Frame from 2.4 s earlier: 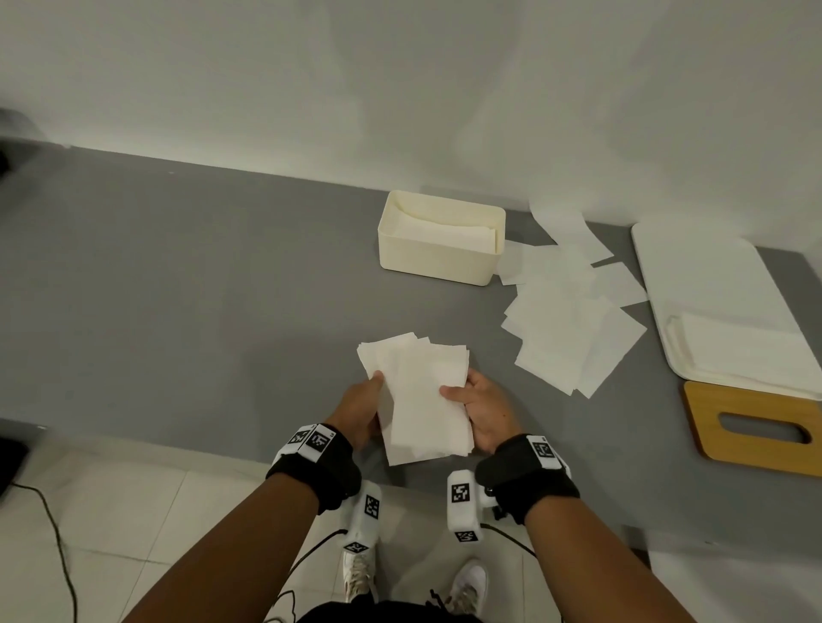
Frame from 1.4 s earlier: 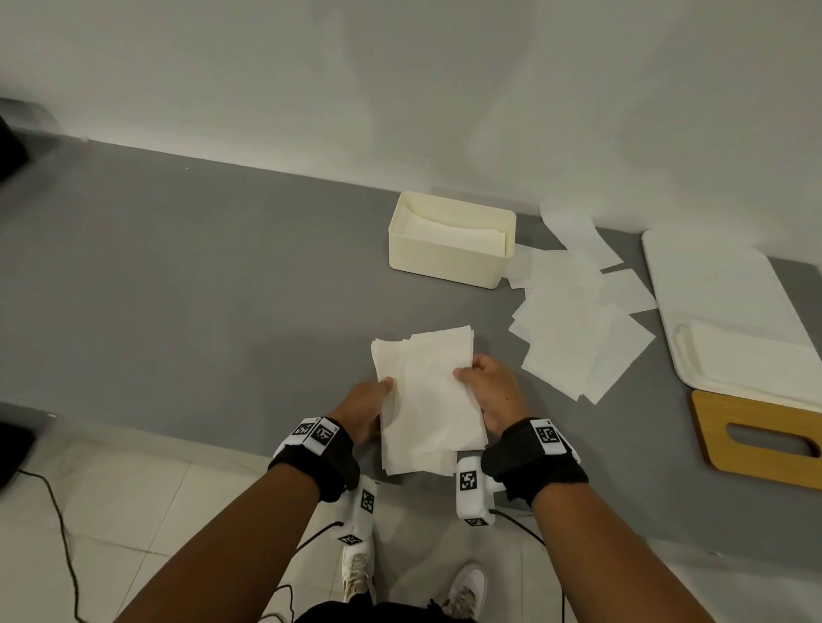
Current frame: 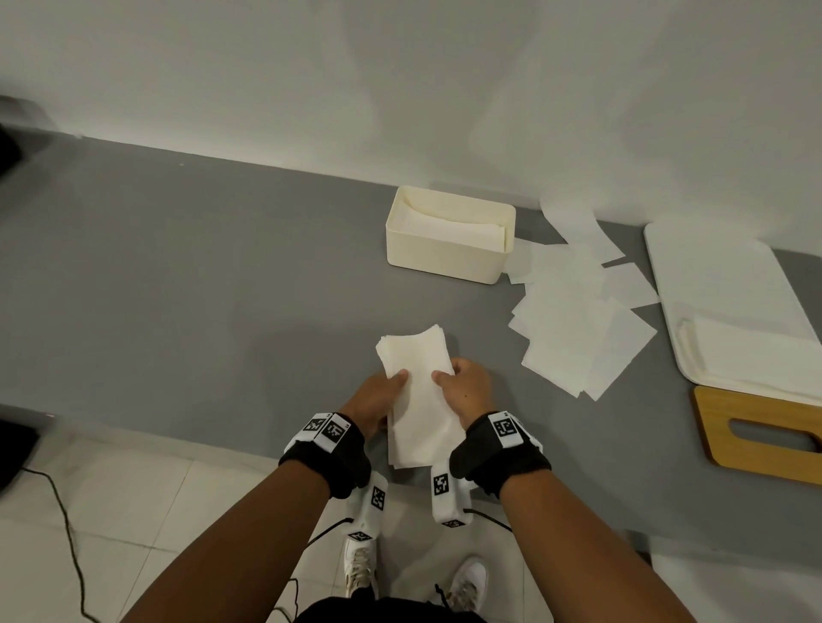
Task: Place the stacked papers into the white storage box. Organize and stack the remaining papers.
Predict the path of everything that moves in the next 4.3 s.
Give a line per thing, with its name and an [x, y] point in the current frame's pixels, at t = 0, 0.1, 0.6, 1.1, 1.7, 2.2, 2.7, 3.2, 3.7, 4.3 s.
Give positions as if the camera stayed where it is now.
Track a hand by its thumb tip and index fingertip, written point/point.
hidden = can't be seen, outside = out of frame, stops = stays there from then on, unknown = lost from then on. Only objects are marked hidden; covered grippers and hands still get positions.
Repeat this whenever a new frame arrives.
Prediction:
stack of white papers: [419, 396] [420, 391] [480, 347] [480, 346] [462, 333] [466, 367] [480, 349] [481, 345] [471, 293] [455, 205]
left hand: [405, 366]/[416, 379] [411, 363]/[422, 367] [464, 334]/[456, 315] [461, 343]/[454, 317] [436, 325]/[412, 301] [410, 362]/[428, 355] [432, 339]/[431, 333] [432, 341]/[429, 333] [421, 285]/[415, 280] [408, 193]/[402, 182]
right hand: [435, 373]/[438, 377] [436, 367]/[445, 365] [491, 351]/[530, 308] [494, 360]/[503, 329] [514, 359]/[510, 352] [524, 372]/[513, 366] [536, 353]/[534, 346] [530, 365]/[529, 360] [528, 306]/[529, 308] [509, 217]/[512, 213]

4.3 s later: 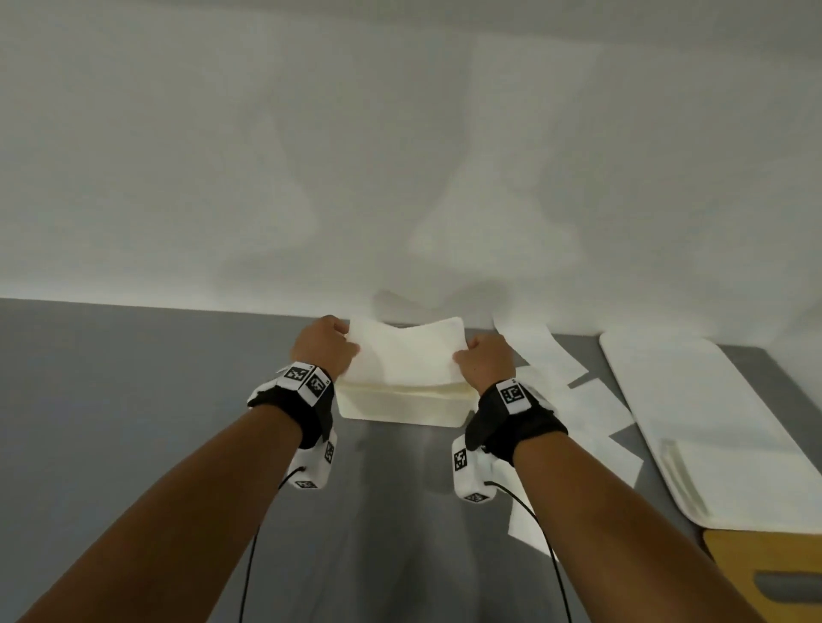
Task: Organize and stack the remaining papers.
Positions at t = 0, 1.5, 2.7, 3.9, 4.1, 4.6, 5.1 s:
stack of white papers: [406, 353] [406, 374] stops
stack of white papers: hidden [554, 518] [565, 559] [528, 579] [484, 583] [453, 585] [459, 577]
left hand: [353, 344]/[347, 331] [529, 535]/[512, 514] [529, 500]/[530, 518] [526, 549]/[519, 538] [476, 546]/[473, 542] [434, 555]/[437, 546] [445, 542]/[445, 543]
right hand: [465, 359]/[468, 359] [564, 495]/[579, 493] [599, 534]/[591, 529] [548, 547]/[551, 571] [545, 472]/[541, 493] [522, 451]/[532, 455] [540, 450]/[547, 450]

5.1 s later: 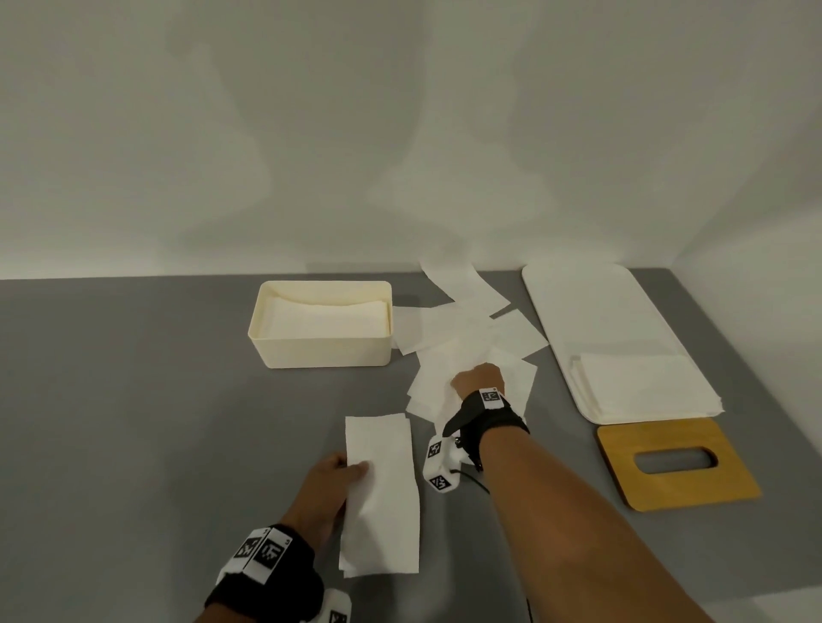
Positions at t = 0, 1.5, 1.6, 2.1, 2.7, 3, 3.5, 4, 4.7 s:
stack of white papers: [380, 493] [409, 491] [414, 495] [405, 497] [412, 504] [413, 502] [425, 515] [424, 496] [388, 503]
left hand: [366, 466]/[368, 467] [376, 455]/[388, 465] [381, 457]/[395, 469] [381, 463]/[394, 472] [369, 440]/[401, 446] [372, 441]/[403, 451] [385, 444]/[413, 455] [426, 479]/[426, 463] [381, 475]/[385, 466]
right hand: [460, 377]/[468, 377] [473, 535]/[470, 488] [468, 512]/[466, 499] [494, 449]/[488, 446] [434, 479]/[437, 505] [431, 474]/[448, 497] [439, 504]/[449, 490] [437, 467]/[429, 454] [477, 437]/[483, 442]

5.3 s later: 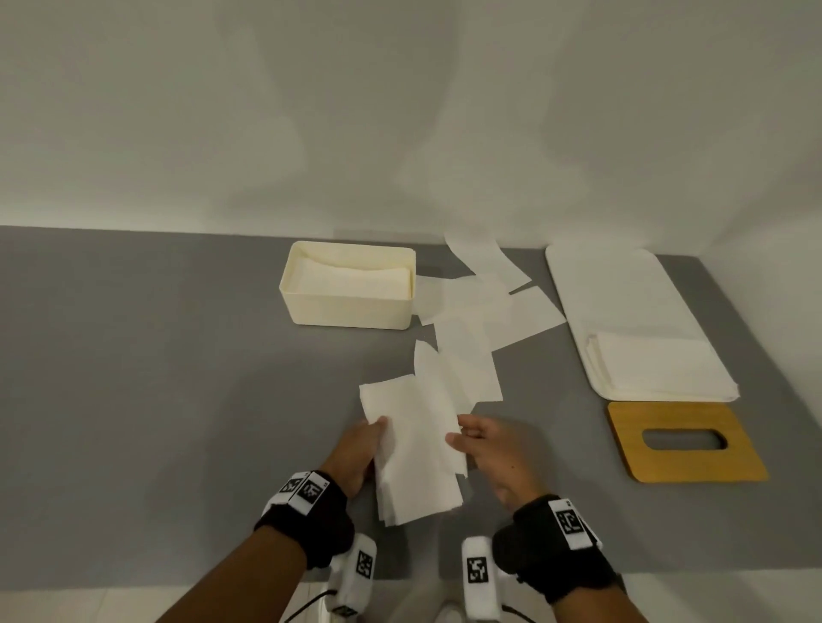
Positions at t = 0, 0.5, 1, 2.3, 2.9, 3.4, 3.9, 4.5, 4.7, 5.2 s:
stack of white papers: [411, 448] [414, 451] [424, 460] [399, 459] [403, 445] [401, 433] [396, 441] [395, 440] [398, 438] [432, 443]
white paper sheet: [452, 298] [452, 298] [452, 298] [452, 298] [452, 298] [452, 298] [452, 298] [452, 298] [458, 292] [448, 374]
white paper sheet: [470, 360] [470, 360] [470, 360] [470, 360] [452, 349] [398, 407] hidden hidden hidden hidden
white paper sheet: [442, 401] [427, 438] hidden hidden hidden hidden hidden hidden hidden hidden
left hand: [386, 419]/[399, 425] [379, 394]/[406, 410] [406, 429]/[418, 431] [388, 428]/[389, 414] [389, 418]/[391, 406] [389, 393]/[401, 397] [394, 419]/[388, 403] [397, 417]/[394, 408] [398, 411]/[402, 412] [414, 408]/[422, 416]
right hand: [449, 438]/[453, 423] [433, 466]/[434, 443] [447, 407]/[448, 418] [473, 368]/[497, 373] [456, 386]/[457, 393] [403, 436]/[406, 436] [428, 374]/[441, 389] [428, 314]/[435, 314] [448, 310]/[447, 320] [493, 400]/[478, 398]

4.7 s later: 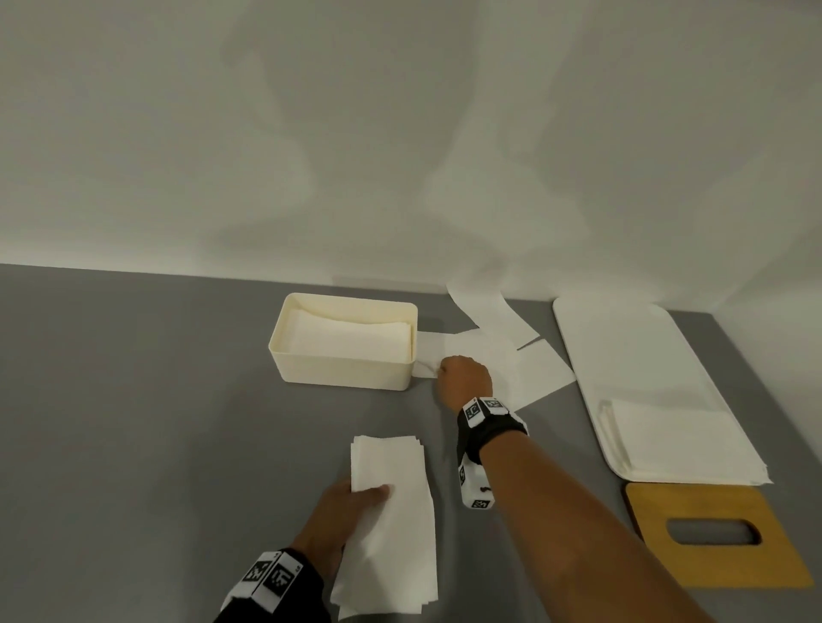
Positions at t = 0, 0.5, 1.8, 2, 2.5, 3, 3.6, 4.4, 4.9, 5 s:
stack of white papers: [389, 525] [428, 530] [374, 527] [380, 522] [410, 534] [447, 577] [434, 566] [436, 543] [436, 526] [435, 524]
white paper sheet: [529, 374] [529, 374] [529, 374] [529, 374] [529, 374] [529, 374] [529, 374] [498, 424] [436, 506] hidden
white paper sheet: hidden [461, 353] [461, 353] [463, 350] [460, 409] [465, 527] hidden hidden hidden hidden
white paper sheet: [460, 351] [449, 453] hidden hidden hidden hidden hidden hidden hidden hidden
left hand: [391, 493]/[395, 492] [408, 488]/[417, 495] [367, 499]/[361, 502] [369, 498]/[377, 500] [395, 489]/[408, 500] [407, 475]/[452, 510] [427, 538]/[433, 535] [410, 473]/[439, 483] [431, 472]/[450, 483] [434, 490]/[443, 489]
right hand: [449, 370]/[447, 379] [498, 484]/[481, 482] [414, 365]/[428, 363] [429, 369]/[436, 370] [469, 420]/[466, 428] [479, 549]/[464, 543] [496, 603]/[485, 574] [504, 460]/[509, 471] [429, 550]/[429, 540] [425, 553]/[428, 545]

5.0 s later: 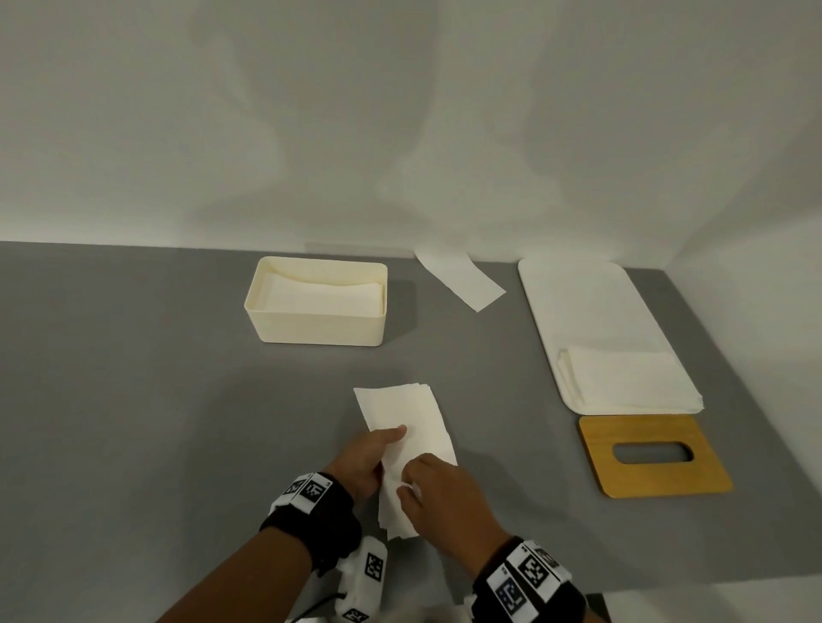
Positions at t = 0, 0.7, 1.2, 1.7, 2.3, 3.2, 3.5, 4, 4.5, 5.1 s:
stack of white papers: [408, 456] [429, 430] [406, 428] [382, 458] [392, 442] [407, 420] [398, 403] [357, 430] [373, 448] [361, 422]
white paper sheet: [460, 279] [460, 279] [460, 279] [460, 279] [438, 337] hidden hidden hidden hidden hidden
left hand: [407, 428]/[416, 429] [427, 390]/[419, 390] [397, 417]/[401, 411] [374, 442]/[381, 430] [386, 430]/[392, 426] [400, 401]/[407, 391] [386, 384]/[369, 368] [303, 429]/[296, 406] [316, 444]/[311, 429] [294, 428]/[294, 423]
right hand: [398, 476]/[402, 473] [437, 402]/[441, 398] [447, 401]/[436, 389] [464, 321]/[469, 308] [447, 361]/[451, 369] [426, 396]/[423, 388] [406, 407]/[413, 380] [428, 433]/[422, 434] [438, 438]/[436, 436] [413, 440]/[413, 437]

